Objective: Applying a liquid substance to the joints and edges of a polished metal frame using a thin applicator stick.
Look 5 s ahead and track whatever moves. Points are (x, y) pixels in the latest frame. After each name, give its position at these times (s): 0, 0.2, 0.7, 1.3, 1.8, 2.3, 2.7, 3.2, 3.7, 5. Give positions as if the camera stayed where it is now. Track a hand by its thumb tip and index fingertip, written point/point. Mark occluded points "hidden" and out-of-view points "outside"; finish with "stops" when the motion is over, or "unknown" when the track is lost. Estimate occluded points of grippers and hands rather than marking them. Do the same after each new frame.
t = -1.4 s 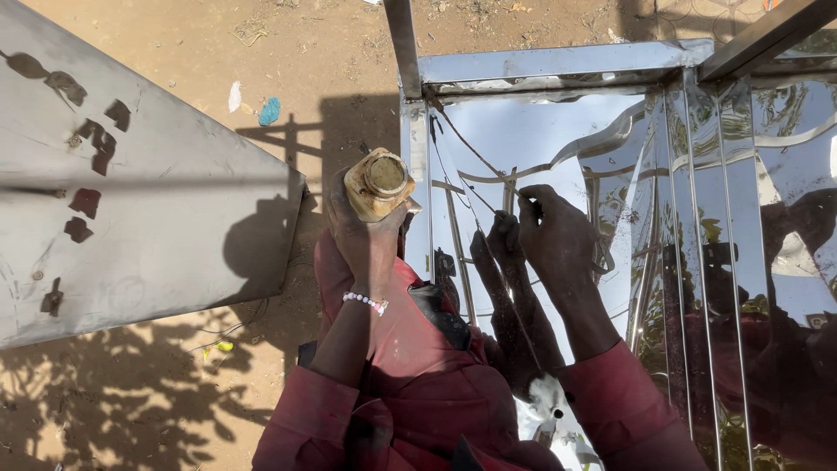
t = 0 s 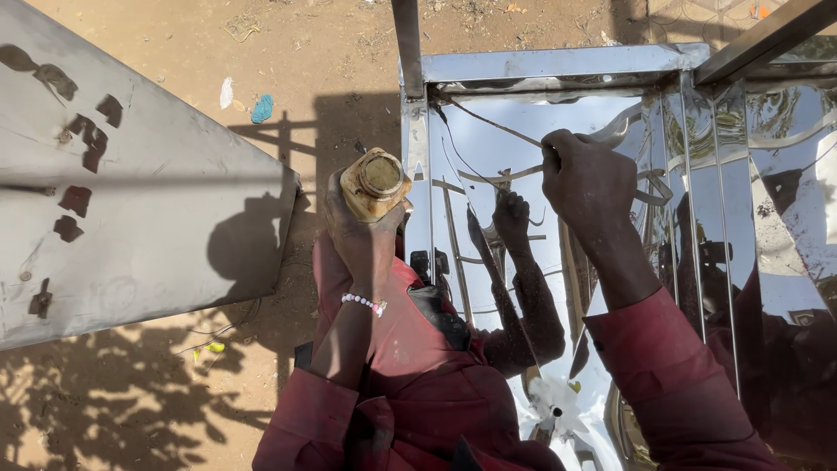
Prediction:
thin applicator stick: (492, 123) (497, 115) (680, 152) (723, 163) (716, 158) (724, 159) (731, 159) (692, 135) (687, 137) (708, 134)
left hand: (412, 201)/(343, 166) (413, 201)/(345, 164) (410, 207)/(364, 175) (406, 203)/(350, 169) (400, 202)/(343, 172) (404, 204)/(345, 171) (406, 203)/(348, 172) (407, 203)/(348, 169) (404, 203)/(339, 172) (402, 200)/(363, 176)
right hand: (548, 150)/(545, 142) (566, 161)/(564, 153) (707, 244)/(708, 229) (741, 238)/(739, 225) (722, 233)/(722, 222) (716, 235)/(715, 224) (711, 233)/(708, 221) (684, 212)/(685, 201) (695, 216)/(693, 203) (749, 199)/(744, 181)

